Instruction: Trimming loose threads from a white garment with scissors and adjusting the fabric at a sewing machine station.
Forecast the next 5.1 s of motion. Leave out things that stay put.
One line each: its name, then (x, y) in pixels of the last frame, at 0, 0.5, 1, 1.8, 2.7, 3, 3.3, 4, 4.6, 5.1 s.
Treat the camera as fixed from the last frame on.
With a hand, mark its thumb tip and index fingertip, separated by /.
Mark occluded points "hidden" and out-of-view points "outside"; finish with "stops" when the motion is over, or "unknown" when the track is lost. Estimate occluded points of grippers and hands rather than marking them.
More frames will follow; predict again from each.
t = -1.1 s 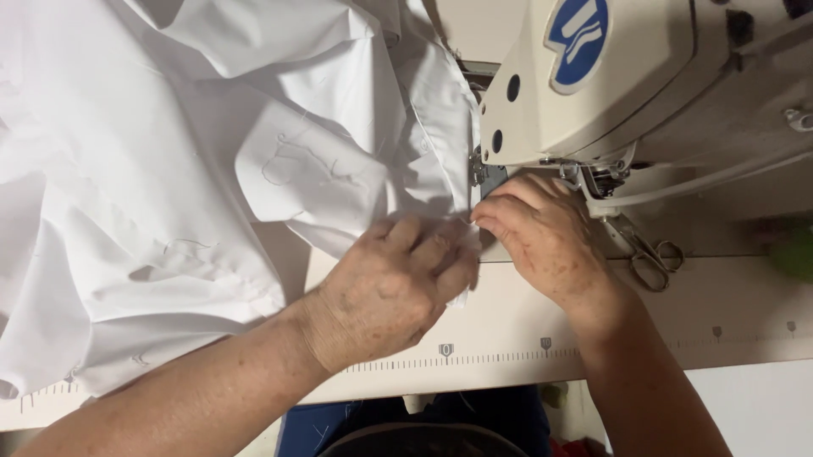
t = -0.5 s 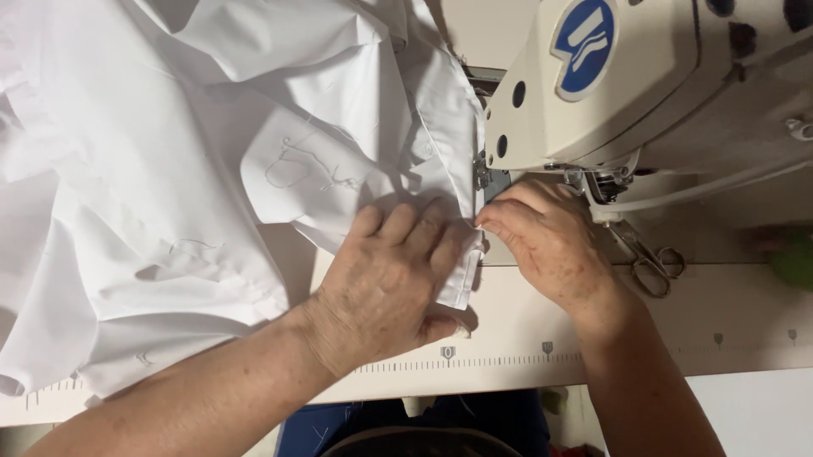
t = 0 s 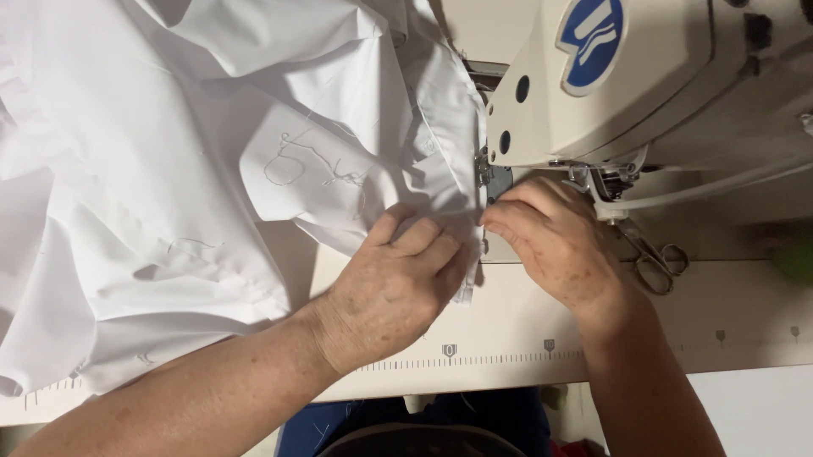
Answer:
white garment: (235, 168) (236, 170) (236, 171) (234, 171) (226, 149) (243, 138) (236, 137) (243, 129) stops
left hand: (457, 254)/(473, 241) (454, 258)/(478, 239) (443, 253)/(470, 242) (456, 265)/(479, 242) (444, 263)/(486, 245) (478, 298)/(489, 229) (461, 202)/(487, 191) (464, 203)/(492, 204) (459, 199)/(469, 207) (465, 197)/(471, 209)
right hand: (482, 221)/(487, 211) (491, 221)/(478, 225) (478, 226)/(482, 227) (493, 235)/(488, 240) (501, 244)/(488, 250) (500, 238)/(496, 249) (500, 241)/(477, 241) (509, 242)/(483, 239) (488, 247)/(478, 243) (479, 248)/(480, 245)

